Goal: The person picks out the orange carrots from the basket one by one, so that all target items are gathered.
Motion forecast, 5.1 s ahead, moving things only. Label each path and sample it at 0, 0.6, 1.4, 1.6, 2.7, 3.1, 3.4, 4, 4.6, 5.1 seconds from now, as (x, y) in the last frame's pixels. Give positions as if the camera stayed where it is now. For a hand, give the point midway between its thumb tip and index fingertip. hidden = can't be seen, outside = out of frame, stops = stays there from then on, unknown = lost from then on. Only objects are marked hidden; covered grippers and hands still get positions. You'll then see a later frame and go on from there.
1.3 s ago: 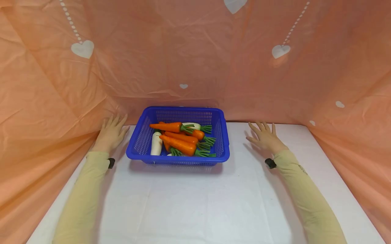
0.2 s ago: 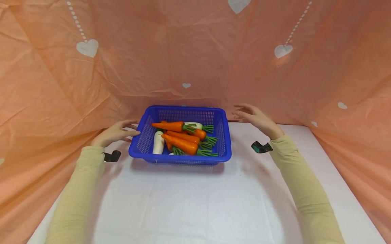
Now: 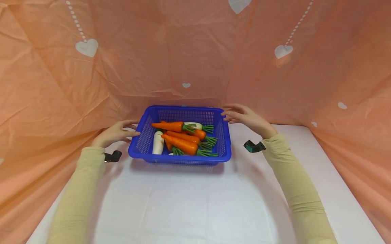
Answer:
orange toy carrot: (183, 146) (183, 146) (183, 146) (183, 146) (183, 138) (202, 113) (224, 109) (240, 126) (243, 137) (241, 137)

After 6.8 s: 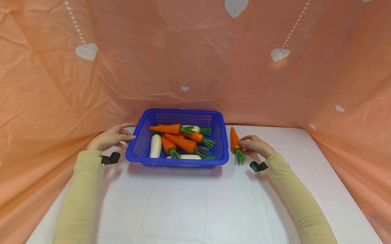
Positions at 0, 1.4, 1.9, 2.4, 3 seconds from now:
right hand: (237, 143) (195, 112) unknown

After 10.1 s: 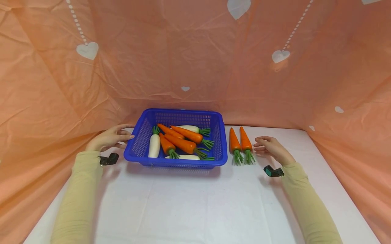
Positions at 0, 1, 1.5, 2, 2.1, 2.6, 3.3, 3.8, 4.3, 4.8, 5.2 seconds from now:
orange toy carrot: (191, 136) (191, 136) (191, 136) (191, 136) (191, 136) (191, 136) (191, 135) (189, 130) (199, 119) (215, 114) (235, 114)

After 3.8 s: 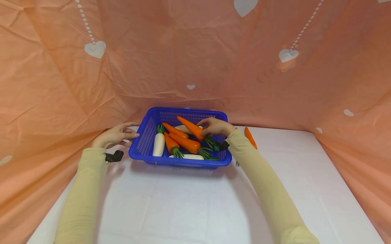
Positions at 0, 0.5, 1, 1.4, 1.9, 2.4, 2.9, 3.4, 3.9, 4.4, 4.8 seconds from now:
orange toy carrot: (194, 129) (203, 118) (220, 114) (240, 114) (261, 122) (267, 135) (262, 144) stops
right hand: (196, 131) (205, 120) (223, 116) (242, 116) (264, 124) (270, 137) (264, 144) (262, 145) (264, 146) (269, 135) (253, 119)

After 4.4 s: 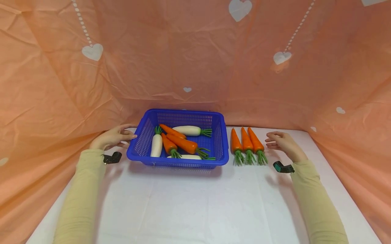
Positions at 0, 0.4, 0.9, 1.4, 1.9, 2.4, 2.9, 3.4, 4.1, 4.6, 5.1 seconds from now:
orange toy carrot: (186, 144) (186, 144) (186, 144) (186, 144) (186, 144) (185, 145) (184, 145) (184, 144) (205, 117) (238, 118) (262, 128)
right hand: (265, 134) (249, 118) (213, 124) (194, 132) (187, 139) (185, 143) (184, 144) (184, 143) (208, 118) (240, 119) (265, 129)

